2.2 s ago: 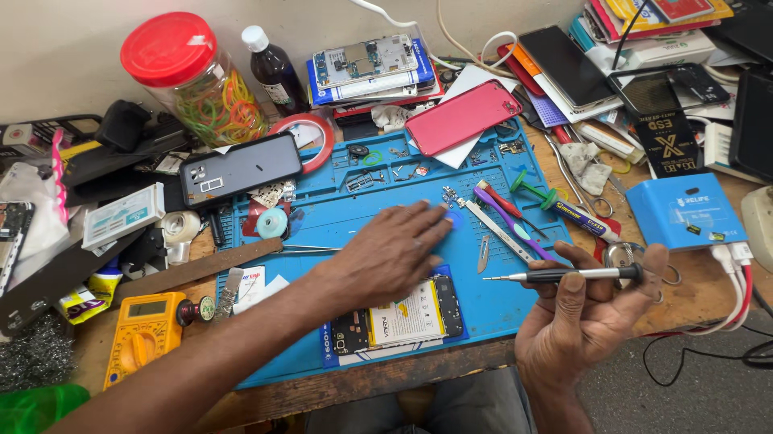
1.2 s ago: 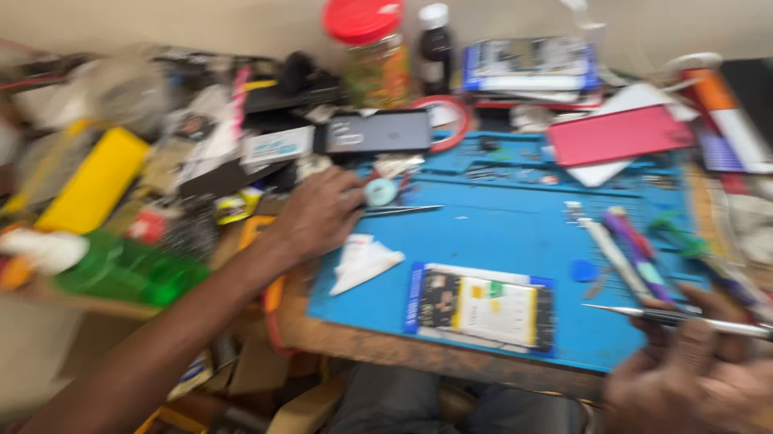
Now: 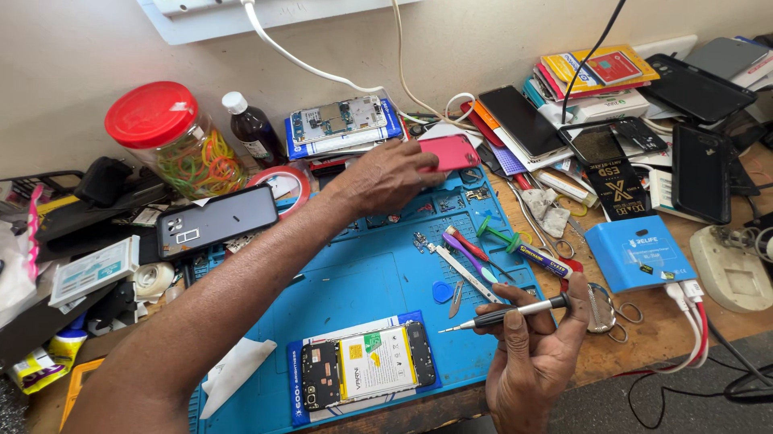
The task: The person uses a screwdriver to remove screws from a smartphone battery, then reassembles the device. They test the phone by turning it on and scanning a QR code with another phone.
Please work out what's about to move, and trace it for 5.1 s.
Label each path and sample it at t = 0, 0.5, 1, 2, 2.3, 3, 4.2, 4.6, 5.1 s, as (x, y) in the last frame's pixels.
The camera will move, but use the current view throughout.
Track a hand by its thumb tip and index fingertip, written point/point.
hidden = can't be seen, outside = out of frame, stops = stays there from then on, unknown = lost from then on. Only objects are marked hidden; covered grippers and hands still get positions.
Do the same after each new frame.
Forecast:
left hand: (422, 181)/(443, 173) (422, 184)/(449, 179) (417, 218)/(441, 201) (397, 196)/(416, 176) (402, 175)/(410, 163) (346, 201)/(371, 198) (321, 238)/(316, 233) (317, 234)/(318, 233) (330, 246)/(351, 244)

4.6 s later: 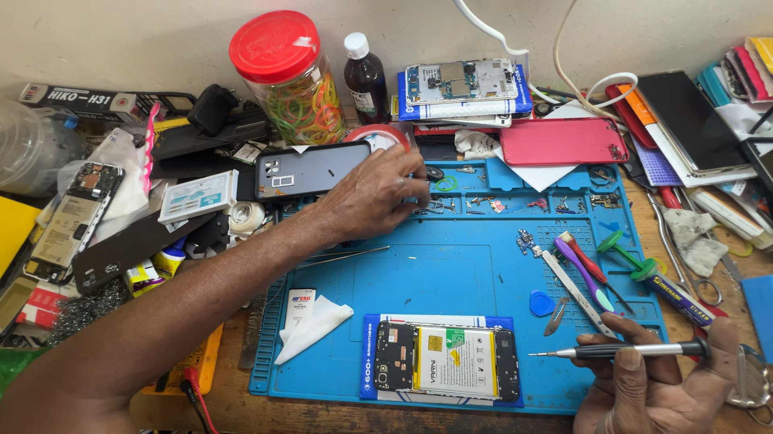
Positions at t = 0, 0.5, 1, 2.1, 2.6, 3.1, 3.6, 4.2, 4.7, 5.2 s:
black and silver precision screwdriver: (620, 351) (619, 351) (515, 199) (479, 365) (458, 386) (441, 392) (442, 393) (442, 393) (416, 411) (382, 405)
left hand: (415, 209)/(417, 207) (428, 225)/(452, 228) (357, 257)/(393, 256) (351, 419)/(365, 388) (339, 417)/(349, 396) (339, 423)/(353, 398) (342, 423)/(357, 393) (350, 419)/(364, 385) (368, 409)/(372, 342) (368, 408)/(371, 344)
right hand: (630, 343)/(715, 328) (629, 343)/(713, 326) (509, 198)/(556, 140) (477, 362)/(532, 328) (457, 382)/(500, 348) (441, 391)/(478, 346) (443, 392)/(481, 350) (444, 393)/(479, 356) (411, 410)/(419, 369) (389, 419)/(359, 374)

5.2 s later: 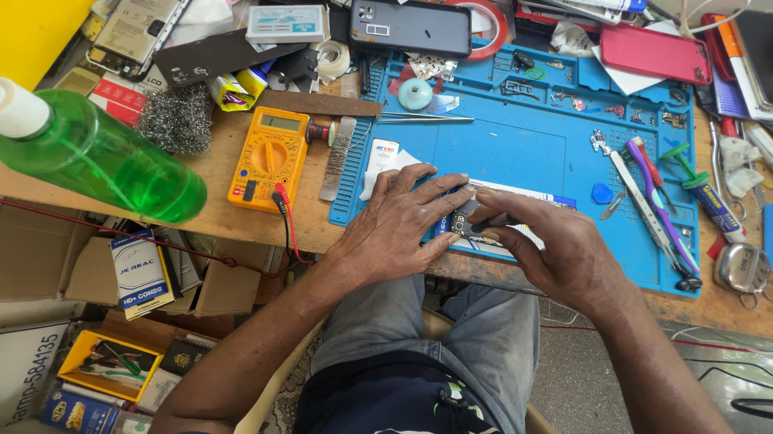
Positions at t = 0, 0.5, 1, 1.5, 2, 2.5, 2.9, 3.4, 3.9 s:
black and silver precision screwdriver: (493, 222) (505, 221) (484, 220) (492, 216) (487, 216) (669, 207) (667, 217) (656, 216) (654, 214)
small round solder wick spool: (415, 94) (415, 94) (415, 94) (415, 94) (415, 94) (415, 94) (415, 94) (387, 86) hidden
left hand: (451, 243)/(464, 189) (451, 242)/(465, 191) (448, 245)/(466, 189) (448, 243)/(463, 190) (447, 242)/(463, 187) (433, 195)/(447, 147) (410, 140)/(422, 122) (383, 70)/(396, 59) (401, 84)/(435, 84)
right hand: (491, 238)/(481, 190) (495, 235)/(508, 191) (472, 234)/(473, 189) (465, 226)/(478, 180) (474, 230)/(482, 183) (655, 208)/(757, 188) (656, 206)/(733, 194) (644, 207)/(640, 205) (642, 210)/(728, 189)

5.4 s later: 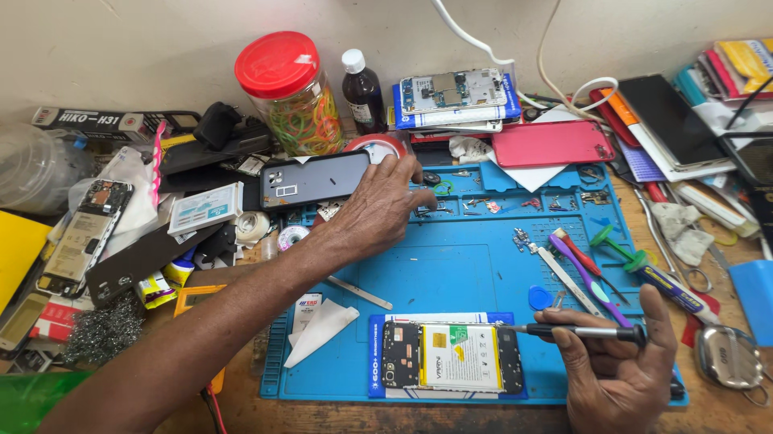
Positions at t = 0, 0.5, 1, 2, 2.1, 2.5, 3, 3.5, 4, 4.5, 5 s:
left hand: (401, 208)/(429, 206) (399, 207)/(418, 214) (397, 206)/(407, 214) (394, 199)/(425, 207) (386, 204)/(410, 216) (385, 204)/(418, 209) (387, 206)/(416, 211) (388, 209)/(413, 216) (397, 192)/(432, 181) (426, 175)/(429, 170) (428, 176)/(460, 175)

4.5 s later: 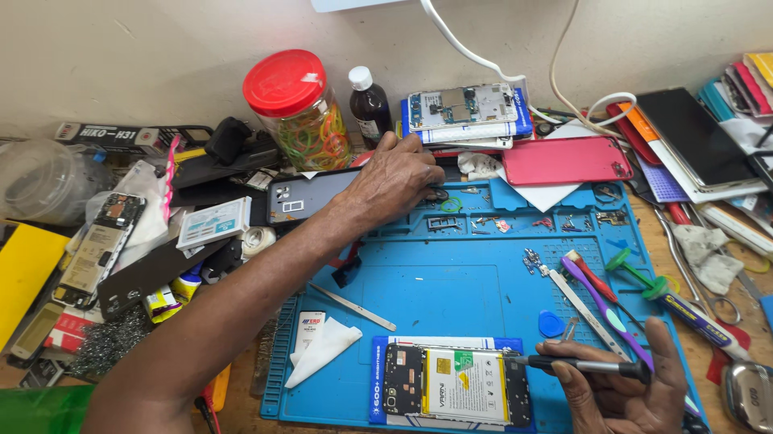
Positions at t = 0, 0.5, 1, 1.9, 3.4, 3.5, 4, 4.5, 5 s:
black and silver precision screwdriver: (577, 365) (576, 366) (576, 366) (580, 368) (576, 366) (577, 365) (585, 360) (538, 192) (520, 198)
left hand: (433, 193)/(436, 188) (435, 194)/(467, 193) (433, 189)/(470, 190) (504, 182)/(508, 175) (448, 196)/(483, 202) (450, 194)/(485, 202) (447, 196)/(476, 202) (443, 203)/(468, 202) (442, 207)/(469, 202)
right hand: (565, 363)/(653, 321) (563, 365)/(652, 322) (563, 363)/(650, 320) (569, 366)/(663, 325) (565, 364)/(657, 322) (564, 364)/(656, 321) (579, 355)/(678, 311) (520, 194)/(563, 144) (508, 202)/(529, 167)

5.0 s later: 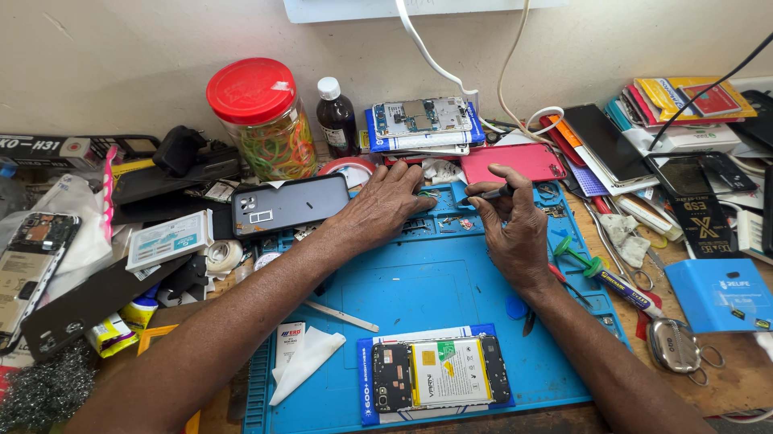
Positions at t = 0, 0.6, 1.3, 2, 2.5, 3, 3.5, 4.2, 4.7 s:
black and silver precision screwdriver: (486, 197) (492, 192) (508, 185) (508, 184) (525, 216) (447, 341) (436, 351) stops
left hand: (413, 209)/(436, 204) (414, 208)/(435, 203) (454, 212)/(448, 201) (450, 214)/(445, 203) (424, 225)/(428, 201) (353, 410)/(358, 391) (349, 412)/(359, 392) (355, 421)/(375, 402) (358, 418)/(373, 395)
right hand: (474, 201)/(492, 169) (486, 192)/(514, 158) (504, 179)/(537, 151) (506, 179)/(538, 152) (520, 211)/(546, 185) (434, 336)/(457, 295) (426, 345)/(450, 304) stops

